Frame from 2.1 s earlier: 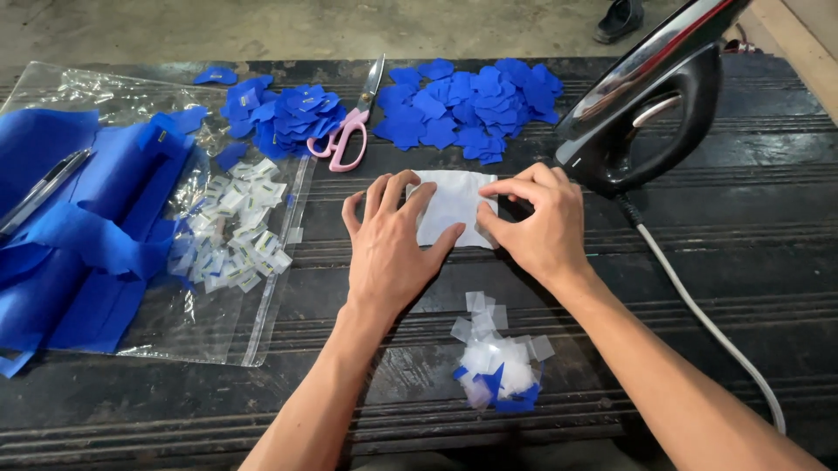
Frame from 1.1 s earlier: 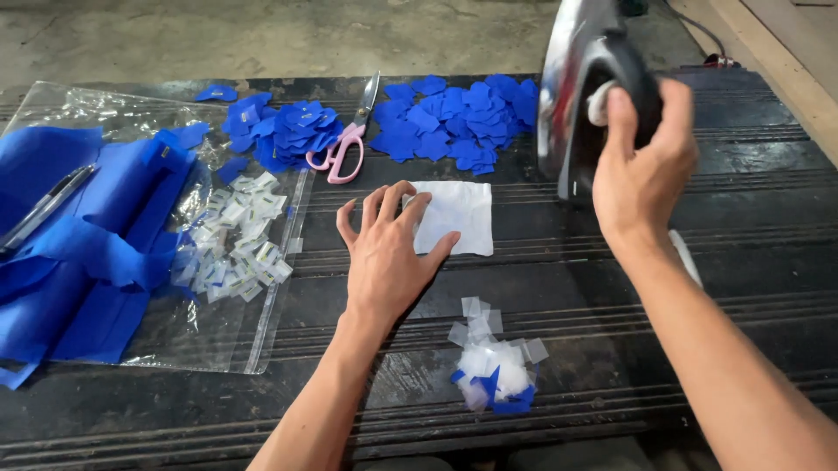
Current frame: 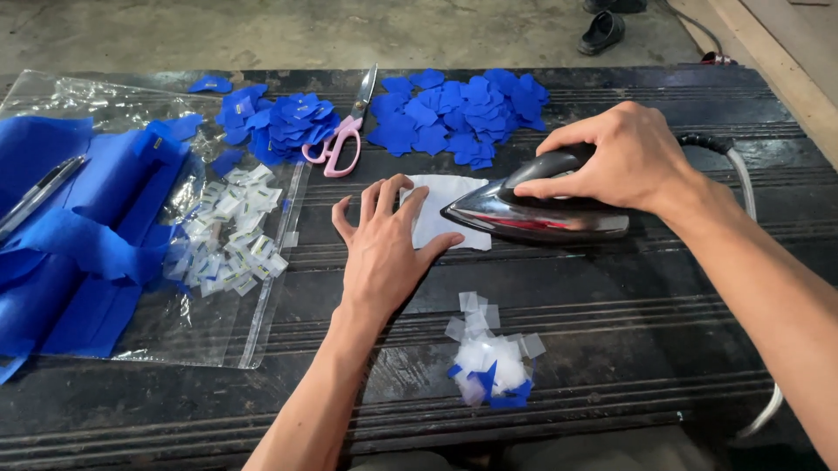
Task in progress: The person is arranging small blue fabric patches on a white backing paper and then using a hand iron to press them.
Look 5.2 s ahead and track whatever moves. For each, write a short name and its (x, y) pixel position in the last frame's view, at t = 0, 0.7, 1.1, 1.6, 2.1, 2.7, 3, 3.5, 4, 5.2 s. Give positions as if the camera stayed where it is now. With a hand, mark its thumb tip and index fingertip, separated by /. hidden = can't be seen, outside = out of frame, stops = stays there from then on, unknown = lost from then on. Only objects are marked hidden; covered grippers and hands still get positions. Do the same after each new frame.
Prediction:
black and chrome iron: (540, 207) (537, 210) (538, 209) (534, 207) (535, 211) (535, 210) (549, 181) (615, 87) (636, 98) (634, 108)
right hand: (524, 190)/(543, 162) (526, 198)/(542, 161) (526, 195)/(545, 159) (523, 193)/(539, 157) (524, 196)/(541, 161) (524, 195)/(544, 159) (545, 154)/(561, 131) (668, 51)/(671, 64) (687, 82)/(675, 114) (454, 245)/(452, 200)

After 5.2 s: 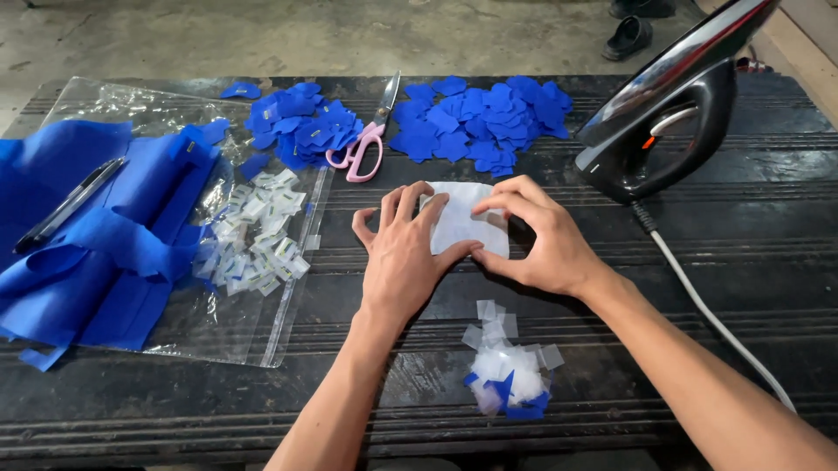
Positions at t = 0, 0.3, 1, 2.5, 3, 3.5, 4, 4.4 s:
white square pressing sheet: (465, 218) (465, 218) (464, 211) (418, 195) (408, 176) stops
left hand: (477, 246)/(444, 202) (473, 242)/(444, 203) (477, 251)/(460, 210) (417, 204)/(403, 198) (420, 202)/(394, 183) (463, 243)/(454, 215) stops
right hand: (473, 254)/(472, 210) (470, 263)/(480, 224) (482, 228)/(488, 229) (485, 235)/(476, 225) (485, 237)/(474, 227) (481, 226)/(473, 214) (468, 228)/(468, 212) (468, 230)/(472, 215)

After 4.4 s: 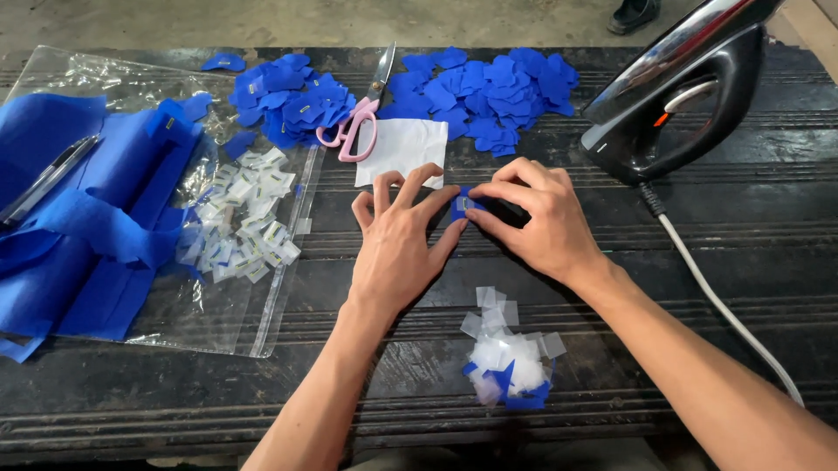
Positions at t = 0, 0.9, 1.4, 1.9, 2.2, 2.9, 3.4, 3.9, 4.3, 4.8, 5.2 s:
clear label backing film: (465, 203) (467, 205) (466, 206) (464, 208) (479, 199) (482, 283) hidden hidden hidden hidden hidden
left hand: (460, 223)/(455, 195) (460, 228)/(456, 197) (460, 229)/(456, 196) (461, 230)/(457, 195) (459, 230)/(455, 195) (456, 218)/(451, 199) (458, 216)/(452, 196) (460, 216)/(465, 180) (457, 216)/(441, 155) (446, 205)/(422, 148) (450, 211)/(422, 151)
right hand: (469, 211)/(473, 195) (470, 212)/(473, 195) (469, 212)/(471, 198) (474, 206)/(474, 197) (485, 192)/(490, 193) (489, 282)/(494, 257) (498, 282)/(504, 239) (465, 198)/(466, 154) (463, 206)/(466, 170) (456, 215)/(461, 185) (458, 211)/(461, 183)

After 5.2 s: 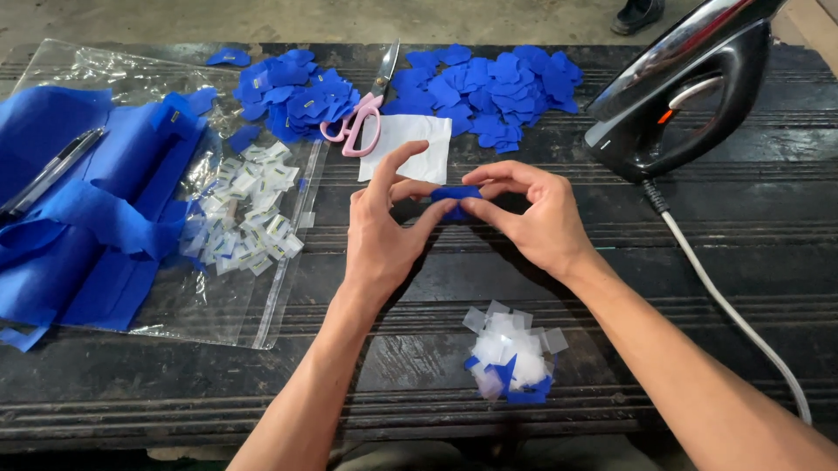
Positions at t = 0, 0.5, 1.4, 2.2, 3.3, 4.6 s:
white square pressing sheet: (406, 147) (406, 147) (406, 147) (406, 147) (407, 146) (401, 164)
small blue fabric patch: (456, 200) (457, 202) (454, 198) (342, 117) hidden hidden
left hand: (452, 206)/(425, 145) (456, 210)/(451, 189) (446, 195)/(447, 195) (331, 120)/(323, 115) (410, 159)/(404, 177) (409, 154)/(403, 185)
right hand: (460, 206)/(463, 178) (458, 203)/(462, 186) (462, 192)/(458, 189) (469, 184)/(465, 194) (467, 184)/(462, 195) (453, 153)/(443, 133)

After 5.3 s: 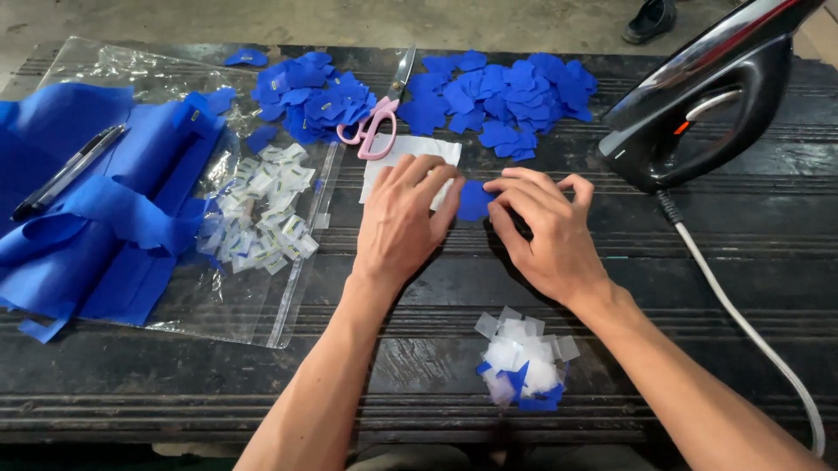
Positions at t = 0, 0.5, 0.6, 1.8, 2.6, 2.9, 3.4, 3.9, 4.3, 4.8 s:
left hand: (459, 181)/(457, 179) (467, 213)/(465, 209) (466, 201)/(464, 196) (432, 181)/(422, 165) (468, 212)/(464, 202) (468, 213)/(463, 202) (339, 187)/(342, 177) (283, 220)/(274, 206) (252, 195)/(260, 192) (243, 178)/(253, 172)
right hand: (488, 204)/(494, 217) (487, 208)/(492, 204) (487, 208)/(491, 204) (487, 209)/(488, 205) (486, 208)/(489, 200) (485, 209)/(490, 203) (486, 205)/(489, 196) (481, 197)/(480, 187) (308, 201)/(299, 190) (260, 216)/(243, 192)

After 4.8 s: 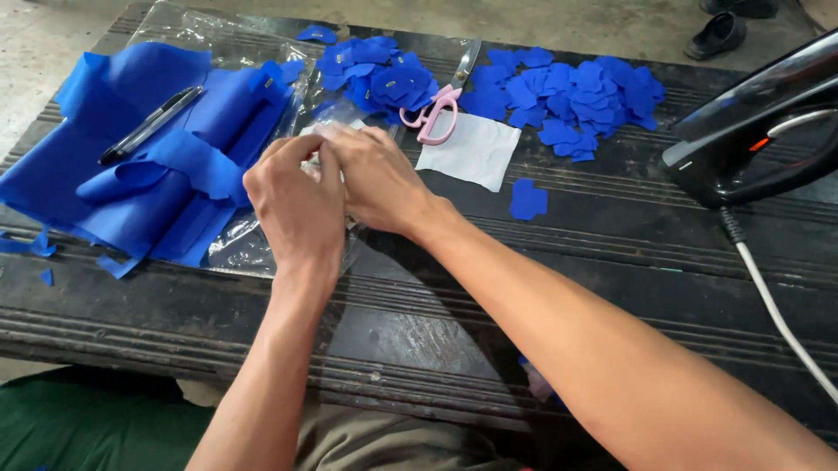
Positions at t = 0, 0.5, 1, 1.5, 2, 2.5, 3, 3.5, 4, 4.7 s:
small translucent transfer label: hidden hidden (399, 185) (506, 192) (550, 187) (552, 190) (552, 191) (555, 193) (553, 194) (547, 190)
pile of translucent labels: (357, 172) (361, 174) (364, 193) (370, 190) (358, 196) stops
left hand: (321, 146)/(329, 142) (328, 154)/(330, 149) (320, 156)/(313, 139) (337, 146)/(338, 147) (545, 182)/(555, 179) (543, 186)/(554, 176) (541, 186)/(553, 176) (539, 190)/(557, 177) (541, 193)/(548, 184) (542, 186)/(543, 171)
right hand: (324, 186)/(311, 161) (350, 200)/(344, 191) (407, 189)/(396, 186) (510, 196)/(506, 196) (539, 197)/(550, 167) (549, 202)/(561, 189) (553, 197)/(562, 181) (551, 198)/(558, 177) (547, 201)/(559, 188) (549, 203)/(552, 193)

